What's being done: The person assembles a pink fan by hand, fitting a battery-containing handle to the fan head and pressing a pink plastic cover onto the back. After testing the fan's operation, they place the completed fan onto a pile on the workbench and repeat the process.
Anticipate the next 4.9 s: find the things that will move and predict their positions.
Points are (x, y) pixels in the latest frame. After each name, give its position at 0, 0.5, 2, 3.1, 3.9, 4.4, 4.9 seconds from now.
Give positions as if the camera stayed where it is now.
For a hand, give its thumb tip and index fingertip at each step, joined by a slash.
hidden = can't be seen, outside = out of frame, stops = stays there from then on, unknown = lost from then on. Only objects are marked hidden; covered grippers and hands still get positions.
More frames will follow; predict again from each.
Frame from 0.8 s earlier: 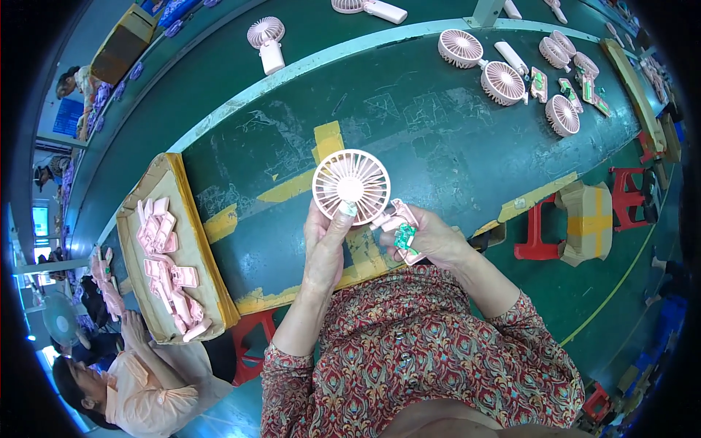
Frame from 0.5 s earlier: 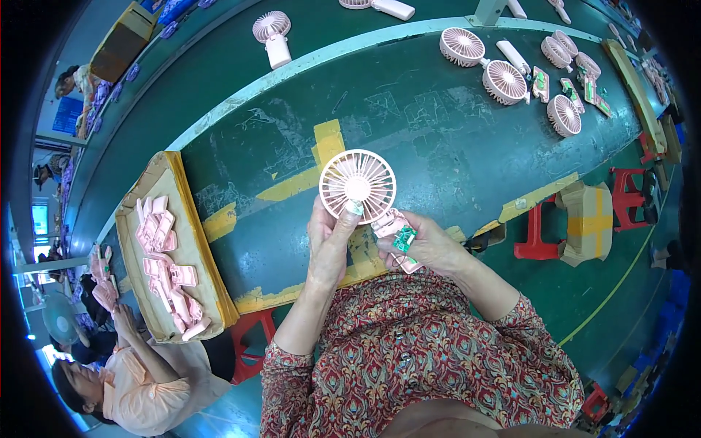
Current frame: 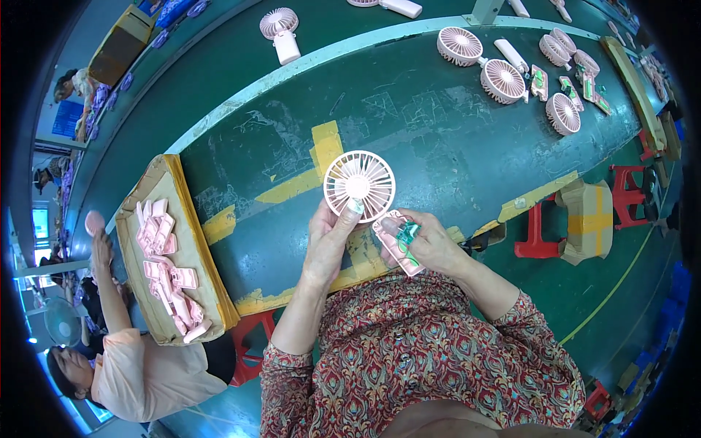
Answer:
left hand: (354, 205)/(350, 185) (384, 232)/(382, 221) (366, 234)/(365, 229) (369, 236)/(377, 209) (374, 250)/(372, 236) (271, 248)/(267, 226) (191, 270)/(190, 265)
right hand: (388, 229)/(379, 228) (387, 218)/(376, 222) (391, 212)/(375, 224) (383, 220)/(372, 226) (381, 215)/(369, 221) (388, 213)/(375, 216) (386, 212)/(372, 214)

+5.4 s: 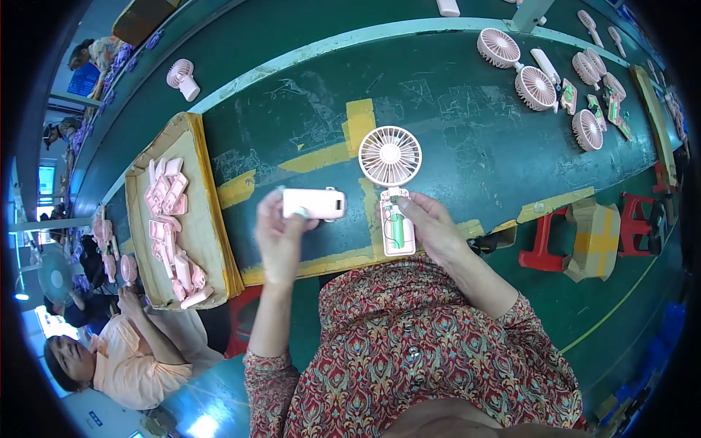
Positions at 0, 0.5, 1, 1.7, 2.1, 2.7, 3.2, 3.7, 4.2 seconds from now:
pink handheld fan with battery handle: (393, 182) (390, 182) (389, 183) (384, 185) (383, 189) (387, 190) (406, 184) (416, 181) (421, 119)
pink plastic handle cover: (313, 204) (339, 213) (375, 227) (385, 227) (386, 229) (389, 228) (399, 221) (405, 222) (417, 157)
left hand: (302, 210)/(286, 187) (334, 239)/(319, 213) (382, 253)/(355, 214) (384, 250)/(367, 211) (387, 252)/(369, 214) (398, 257)/(378, 216) (407, 237)/(395, 231) (409, 240)/(403, 214) (405, 207)/(400, 185)
right hand: (399, 199)/(386, 200) (397, 200)/(383, 200) (400, 201)/(382, 198) (398, 212)/(382, 196) (397, 225)/(378, 196) (391, 218)/(382, 200) (411, 210)/(397, 191) (409, 208)/(398, 189) (413, 144)/(405, 136)

